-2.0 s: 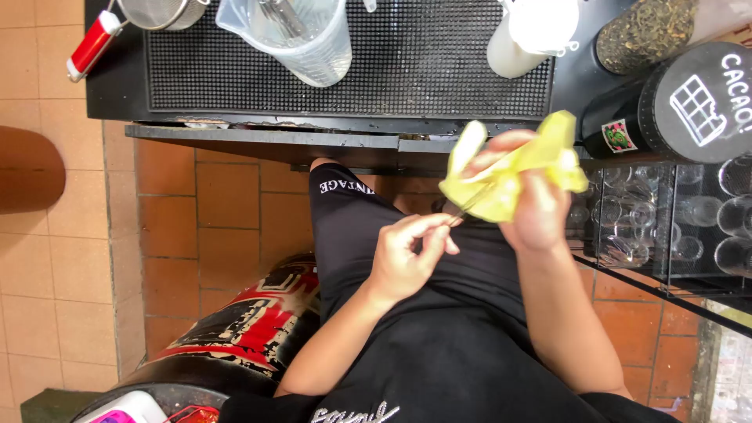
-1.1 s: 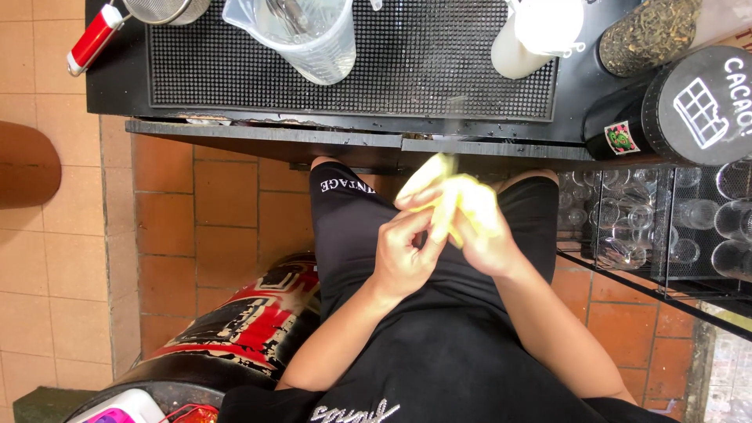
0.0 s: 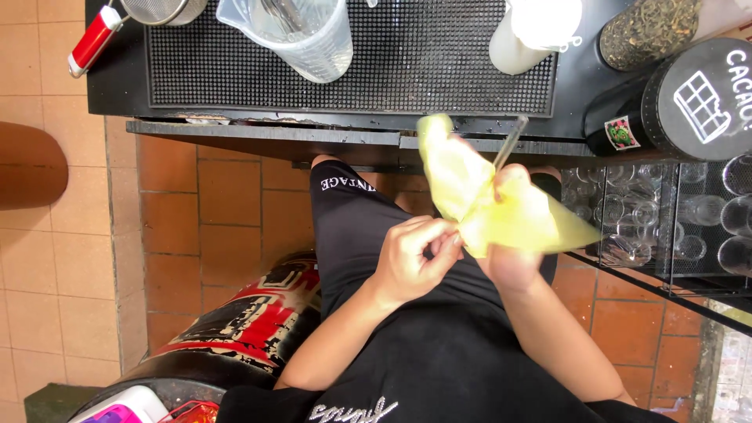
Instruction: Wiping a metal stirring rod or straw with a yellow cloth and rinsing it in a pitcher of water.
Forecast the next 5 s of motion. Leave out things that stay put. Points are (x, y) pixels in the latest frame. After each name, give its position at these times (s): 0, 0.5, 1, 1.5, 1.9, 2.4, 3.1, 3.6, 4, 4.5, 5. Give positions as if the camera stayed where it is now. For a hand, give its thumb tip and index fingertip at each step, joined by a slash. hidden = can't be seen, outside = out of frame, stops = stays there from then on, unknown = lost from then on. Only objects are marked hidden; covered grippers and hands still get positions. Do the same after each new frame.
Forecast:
yellow cloth: (493, 206) (515, 204) (592, 164) (461, 203) (498, 185) (543, 155) (597, 133) (474, 187) (511, 174) (574, 140) (476, 190)
clear glass straw: (484, 181) (506, 213) (499, 216) (477, 171) (492, 181) (498, 203) (490, 209) (486, 167) (495, 192) (502, 212) (476, 184)
left hand: (461, 238)/(458, 238) (462, 249)/(466, 250) (444, 267)/(447, 281) (450, 231)/(445, 227) (466, 237)/(458, 237) (467, 257)/(459, 264) (445, 270)/(437, 274) (460, 231)/(444, 238) (466, 244)/(458, 242) (460, 263)/(449, 268) (450, 241)/(443, 242)
right hand: (544, 211)/(496, 194) (545, 161)/(532, 184) (654, 138)/(616, 165) (491, 195)/(437, 177) (500, 163)/(490, 156) (566, 116)/(550, 97) (613, 105)/(618, 92) (490, 172)/(477, 123) (534, 138)/(496, 117) (601, 101)/(589, 76) (506, 155)/(470, 145)

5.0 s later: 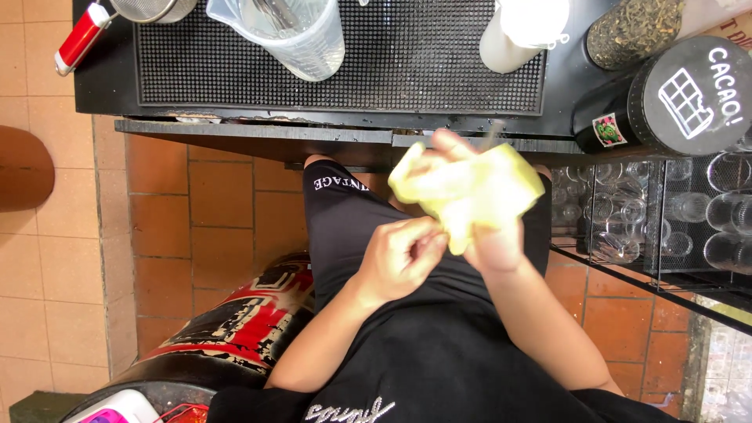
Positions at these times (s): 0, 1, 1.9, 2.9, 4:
yellow cloth: (468, 188) (530, 171) (464, 154) (425, 207) (420, 248)
clear glass straw: (468, 182) (585, 115) hidden (411, 185) (403, 214)
left hand: (443, 239)/(436, 241) (434, 223)/(430, 199) (427, 226)/(422, 198) (395, 192)/(391, 180) (382, 199)/(384, 193)
right hand: (497, 153)/(462, 144) (523, 146)/(496, 140) (455, 136)/(445, 117) (425, 209)/(410, 195) (419, 234)/(411, 232)

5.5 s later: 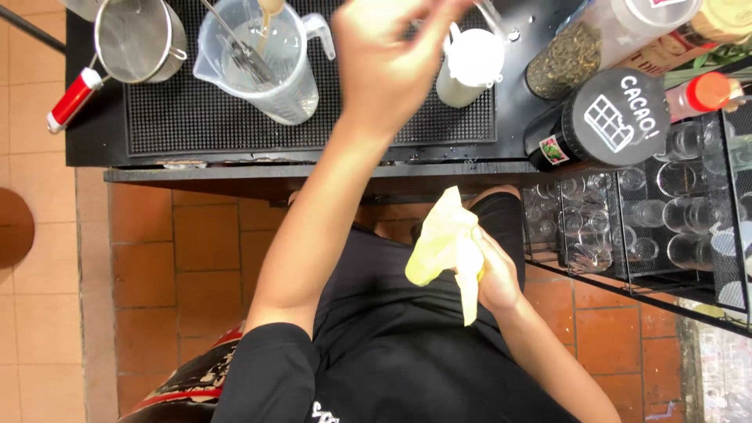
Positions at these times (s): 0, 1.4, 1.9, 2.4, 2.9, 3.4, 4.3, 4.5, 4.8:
clear glass straw: hidden hidden hidden hidden hidden (246, 2) (224, 26) (261, 24) (259, 18)
left hand: outside (305, 46)/(295, 26) (296, 35)/(296, 26) outside (288, 27)/(278, 16) outside (206, 6)/outside (251, 29)/(252, 15) (216, 3)/outside

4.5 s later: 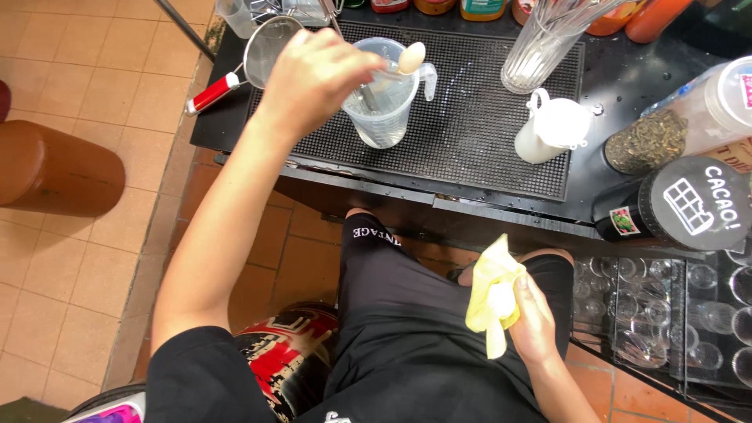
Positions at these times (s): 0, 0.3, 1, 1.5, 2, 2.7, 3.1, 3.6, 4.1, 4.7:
yellow cloth: (493, 293) (493, 294) (499, 293) (497, 296) (520, 287) (514, 286) (509, 286) (465, 239) (458, 195) (453, 195)
clear glass straw: (378, 73) (377, 69) (373, 59) (371, 53) (358, 55) (339, 96) (335, 90) (432, 138) (463, 180) (459, 178)
left hand: (369, 76)/(374, 66) (344, 53)/(352, 51) (367, 84)/(376, 83) (381, 67)/(391, 34) (383, 55)/(364, 47) (358, 102)/(351, 79) (353, 94)/(346, 68) (433, 167)/(422, 167) (455, 207)/(459, 195) (451, 217)/(437, 233)
right hand: (524, 277)/(495, 260) (523, 279)/(493, 264) (533, 281)/(505, 262) (530, 282)/(499, 266) (552, 275)/(519, 258) (548, 272)/(517, 255) (544, 272)/(516, 254) (497, 230)/(473, 222) (467, 186)/(450, 180) (459, 185)/(447, 180)

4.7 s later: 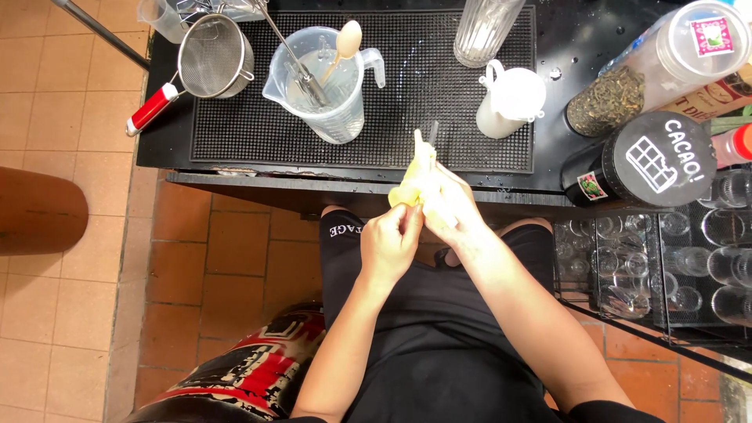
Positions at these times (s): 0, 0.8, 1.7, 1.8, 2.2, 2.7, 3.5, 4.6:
yellow cloth: (421, 182) (450, 159) (449, 154) (452, 151) (441, 178) (452, 157) stops
clear glass straw: (424, 165) (438, 177) (447, 189) (447, 188) (441, 181) (450, 188) (447, 187) (444, 192)
left hand: (421, 206)/(410, 223) (416, 199)/(409, 220) (440, 220)/(423, 237) (440, 220)/(422, 237) (432, 211)/(416, 228) (441, 220)/(427, 235) (436, 219)/(417, 235) (431, 224)/(410, 240)
right hand: (425, 171)/(412, 168) (453, 155)/(433, 169) (446, 162)/(442, 174) (451, 167)/(443, 175) (454, 171)/(434, 168) (469, 148)/(458, 147) (476, 143)/(461, 142) (488, 134)/(476, 117)

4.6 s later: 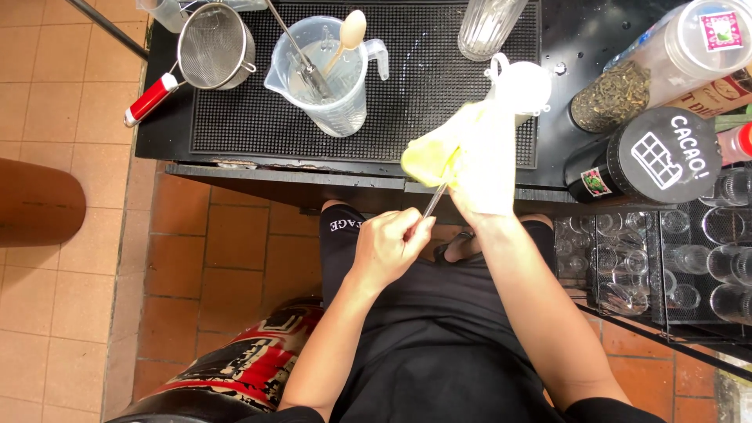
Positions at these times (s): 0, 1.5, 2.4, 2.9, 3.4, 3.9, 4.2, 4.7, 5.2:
yellow cloth: (456, 147) (439, 248) (482, 237) (486, 242) (490, 244) (546, 231) (531, 232) (502, 233) (483, 239)
clear glass straw: (444, 186) (408, 225) (438, 228) (443, 233) (523, 228) (525, 236) (511, 230) (500, 222) (488, 212)
left hand: (431, 219)/(410, 235) (385, 216)/(387, 205) (394, 223)/(394, 242) (392, 220)/(394, 254) (471, 253)/(457, 267) (475, 268)/(462, 279) (463, 258)/(452, 289) (460, 253)/(451, 283) (457, 247)/(452, 272)
right hand: (488, 128)/(477, 110) (422, 240)/(413, 228) (477, 226)/(469, 216) (473, 230)/(471, 215) (476, 239)/(474, 236) (582, 216)/(551, 195) (561, 211)/(523, 205) (478, 231)/(533, 191) (461, 232)/(453, 223)

